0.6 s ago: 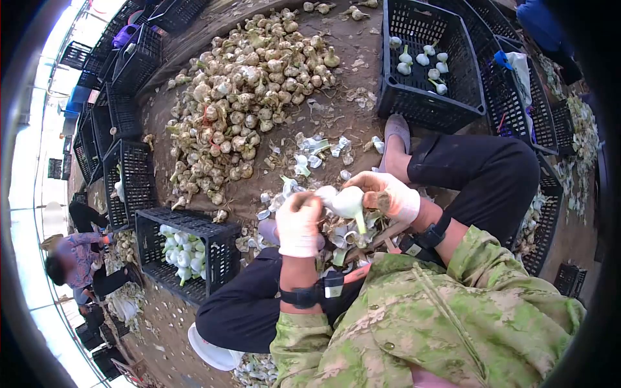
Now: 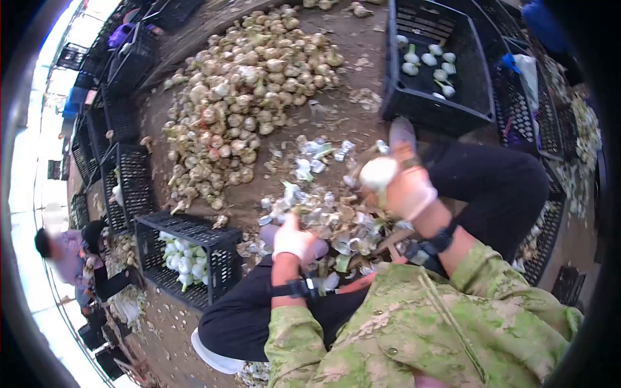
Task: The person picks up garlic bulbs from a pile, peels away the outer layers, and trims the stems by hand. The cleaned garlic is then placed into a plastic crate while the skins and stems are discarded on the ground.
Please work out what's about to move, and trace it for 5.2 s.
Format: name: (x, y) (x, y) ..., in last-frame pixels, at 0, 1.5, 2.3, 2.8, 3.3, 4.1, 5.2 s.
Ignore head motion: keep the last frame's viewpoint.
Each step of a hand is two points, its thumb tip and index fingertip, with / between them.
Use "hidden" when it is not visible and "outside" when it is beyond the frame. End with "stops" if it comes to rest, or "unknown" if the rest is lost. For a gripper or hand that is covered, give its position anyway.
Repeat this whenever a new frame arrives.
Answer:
garlic bulb: (378, 173) (403, 42) stops
garlic bulb: hidden (342, 221) (341, 210) (340, 208) (323, 224) (356, 210) hidden
left hand: (306, 223)/(296, 213) (347, 232)/(331, 206) (329, 203)/(321, 191) (349, 205)/(320, 186) (310, 226)/(302, 199) (323, 217)/(322, 214) (231, 178)/(220, 185)
right hand: (408, 147)/(376, 154) (346, 210)/(344, 209) (358, 202)/(352, 196) (363, 202)/(356, 197) (359, 221)/(347, 194) (367, 204)/(342, 198) (340, 205)/(333, 201)

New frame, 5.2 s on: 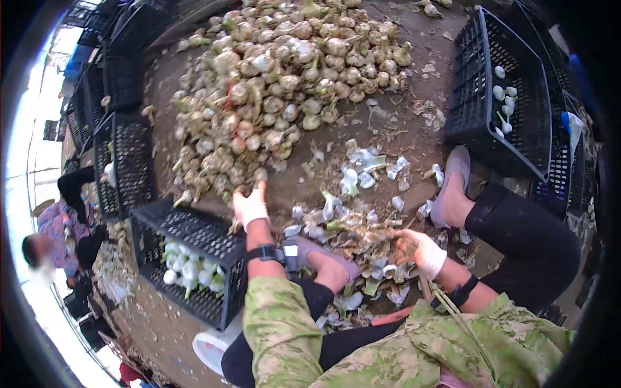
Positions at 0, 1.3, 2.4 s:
garlic bulb: (247, 188) (422, 276) (416, 278)
left hand: (263, 182)/(245, 188) (431, 284)/(430, 270) (413, 280)/(407, 257)
right hand: (401, 245)/(391, 235) (431, 261)/(425, 249) (434, 294)/(426, 264)

